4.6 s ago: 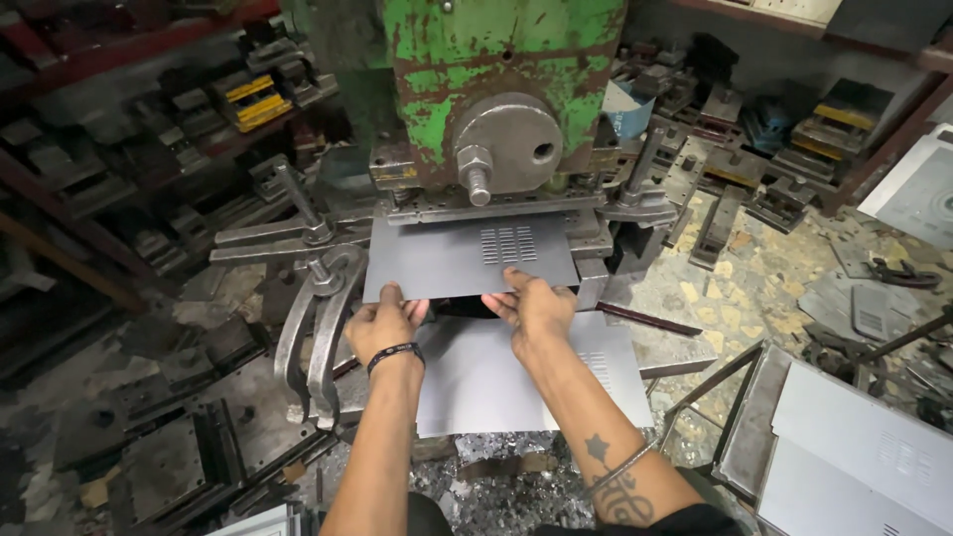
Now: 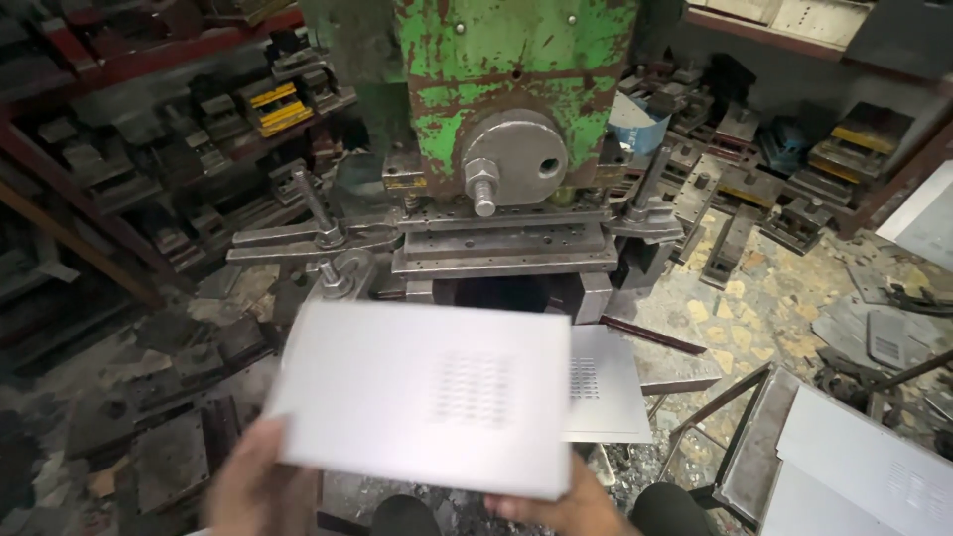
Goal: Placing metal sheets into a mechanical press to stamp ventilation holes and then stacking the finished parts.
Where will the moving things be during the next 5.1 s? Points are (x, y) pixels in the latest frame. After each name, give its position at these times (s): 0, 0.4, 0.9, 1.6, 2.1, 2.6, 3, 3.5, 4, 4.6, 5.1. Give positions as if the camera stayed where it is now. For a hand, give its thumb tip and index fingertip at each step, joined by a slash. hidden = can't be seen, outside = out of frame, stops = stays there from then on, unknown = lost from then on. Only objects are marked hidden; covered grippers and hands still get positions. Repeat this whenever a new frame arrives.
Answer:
grey vented metal sheet: (603, 384) (603, 384) (603, 384) (603, 384) (603, 384) (603, 384) (603, 384) (603, 384) (417, 458) hidden hidden
grey vented metal sheet: (424, 395) (522, 273) (507, 267) (480, 265) (481, 265) (481, 263) (481, 263) (679, 324) (507, 414) (515, 377) (544, 366)
right hand: (505, 492)/(501, 439) (565, 299)/(558, 300) (543, 281)/(544, 282) (513, 278)/(514, 282) (513, 277)/(516, 282) (512, 278)/(513, 280) (514, 274)/(513, 278) (699, 354)/(707, 341) (508, 466)/(486, 437) (595, 354)/(628, 322) (622, 358)/(626, 327)

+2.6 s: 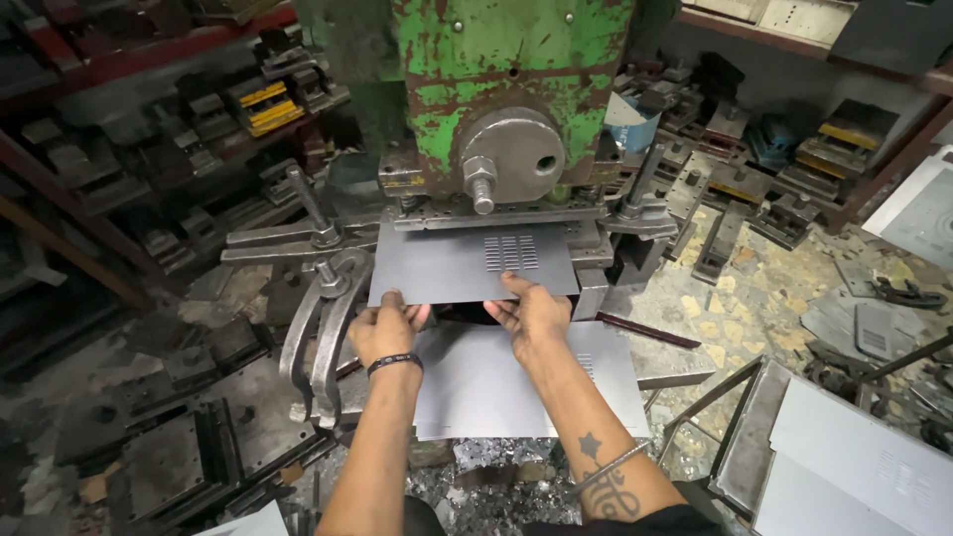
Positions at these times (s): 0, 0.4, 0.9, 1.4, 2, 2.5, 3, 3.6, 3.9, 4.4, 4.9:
grey vented metal sheet: (499, 381) (499, 381) (499, 381) (411, 458) hidden hidden hidden hidden hidden hidden hidden
grey vented metal sheet: (474, 262) (473, 262) (670, 320) (502, 412) (509, 375) (537, 363) (537, 354) (536, 369) stops
left hand: (393, 292)/(400, 303) (391, 289)/(401, 300) (431, 387)/(369, 392) (389, 477)/(402, 472) (422, 424)/(422, 405) (457, 382)/(448, 351) (459, 367)/(440, 333) (444, 358)/(448, 341) (436, 354)/(423, 329) stops
right hand: (505, 277)/(506, 279) (507, 273)/(506, 277) (690, 349)/(697, 336) (503, 464)/(481, 436) (587, 351)/(619, 318) (615, 354)/(618, 324) (601, 352)/(610, 317) (608, 347)/(612, 327) (615, 345)/(638, 310) (626, 343)/(654, 299) (627, 343)/(651, 300)

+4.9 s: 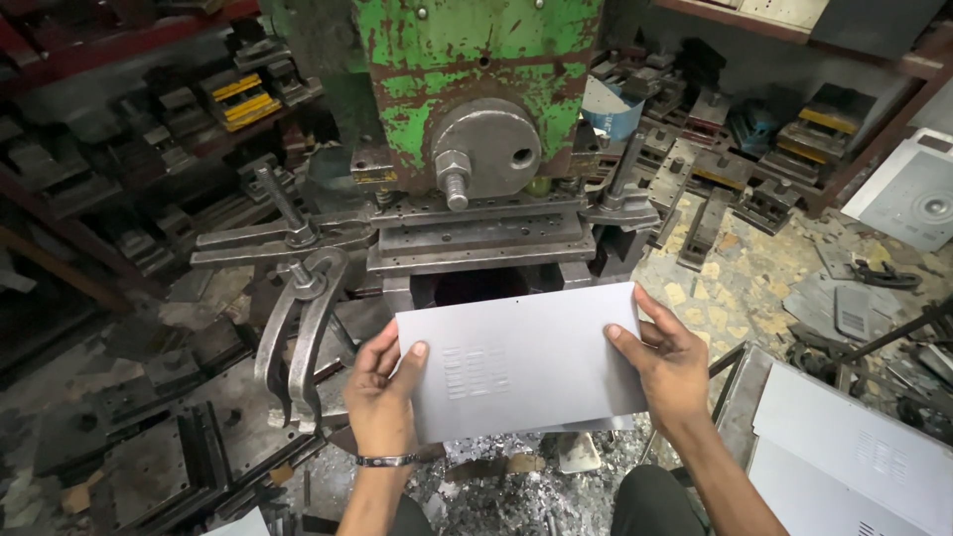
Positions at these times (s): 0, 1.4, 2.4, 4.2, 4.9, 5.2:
grey vented metal sheet: (521, 360) (479, 309) (509, 372) (491, 375) stops
grey vented metal sheet: hidden hidden hidden (356, 398) (498, 255) (483, 257)
left hand: (418, 347)/(400, 323) (408, 319)/(445, 308) (531, 457)/(533, 397) (242, 439)/(273, 418) (414, 288)/(415, 293) (394, 287)/(400, 294)
right hand: (611, 331)/(635, 287) (547, 341)/(514, 312) (590, 383)/(614, 358) (503, 459)/(492, 399) (559, 270)/(552, 271) (540, 271)/(536, 271)

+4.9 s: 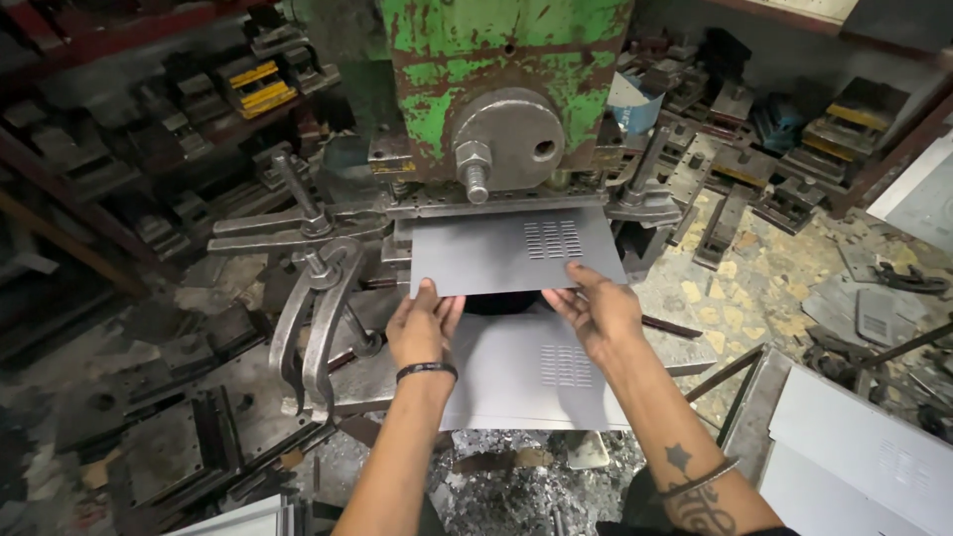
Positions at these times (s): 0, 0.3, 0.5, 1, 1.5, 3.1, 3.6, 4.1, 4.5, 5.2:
grey vented metal sheet: (514, 253) (499, 255) (478, 258) (468, 259) (470, 254) (515, 387) (497, 388) stops
grey vented metal sheet: hidden hidden hidden hidden hidden hidden hidden (300, 408) (518, 279) (491, 257)
left hand: (427, 284)/(427, 289) (407, 282)/(412, 290) (385, 282)/(388, 290) (378, 280)/(382, 289) (380, 279)/(381, 285) unknown
right hand: (575, 269)/(567, 269) (554, 270)/(550, 270) (533, 271)/(531, 272) (525, 267)/(522, 269) (526, 264)/(528, 270) (586, 389)/(578, 410) (568, 416)/(549, 439) (510, 458)/(496, 434) (557, 304)/(551, 302) (515, 267)/(511, 268)

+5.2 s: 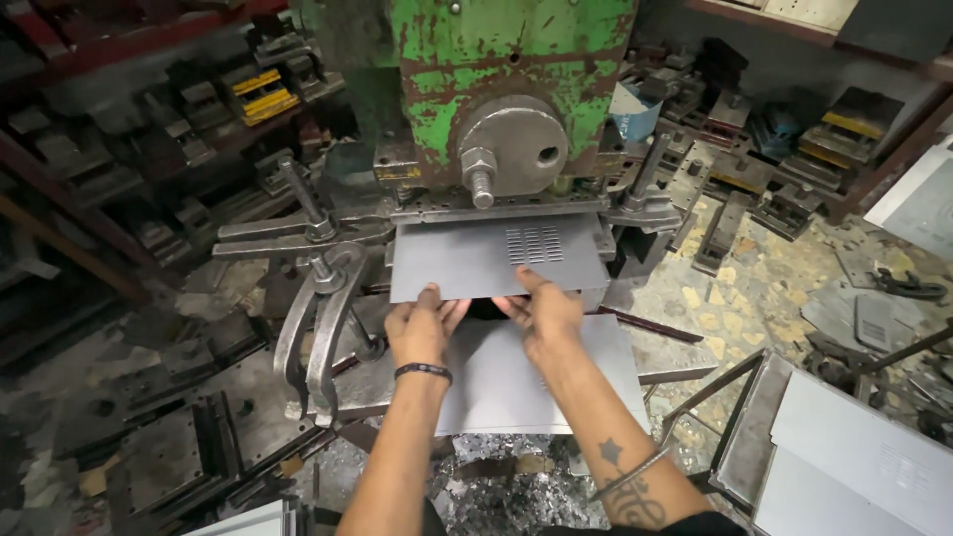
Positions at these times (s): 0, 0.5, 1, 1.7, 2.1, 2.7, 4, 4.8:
grey vented metal sheet: (509, 375) (509, 375) (509, 375) (509, 375) (509, 375) (428, 386) hidden hidden
grey vented metal sheet: (499, 259) (479, 257) (476, 253) (478, 258) (539, 279) (543, 373) (547, 341) (532, 348)
left hand: (431, 285)/(437, 297) (413, 285)/(420, 301) (409, 283)/(420, 301) (409, 281)/(418, 298) (397, 344)/(388, 350) (432, 435)/(420, 445) (454, 363)/(446, 371) (461, 361)/(449, 360)
right hand: (522, 269)/(519, 270) (503, 270)/(503, 275) (501, 268)/(500, 275) (500, 267)/(498, 270) (576, 304)/(569, 299) (526, 396)/(512, 371) (626, 335)/(624, 327) (601, 345)/(614, 341)

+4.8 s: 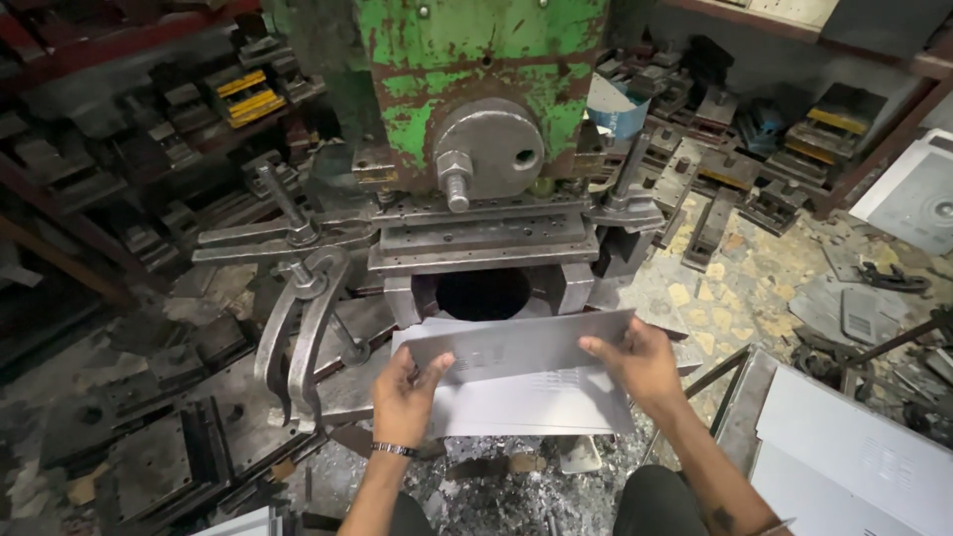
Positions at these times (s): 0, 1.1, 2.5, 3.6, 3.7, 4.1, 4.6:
grey vented metal sheet: (518, 348) (524, 373) stops
left hand: (448, 362)/(437, 362) (440, 365)/(398, 332) (392, 337)/(397, 313) (394, 337)/(399, 311) (395, 334)/(399, 311) (408, 326)/(414, 309) (429, 356)/(442, 352)
right hand: (587, 344)/(599, 340) (606, 357)/(651, 292) (609, 357)/(651, 293) (605, 357)/(643, 299) (603, 356)/(642, 299) (598, 351)/(625, 303) (603, 349)/(623, 343)

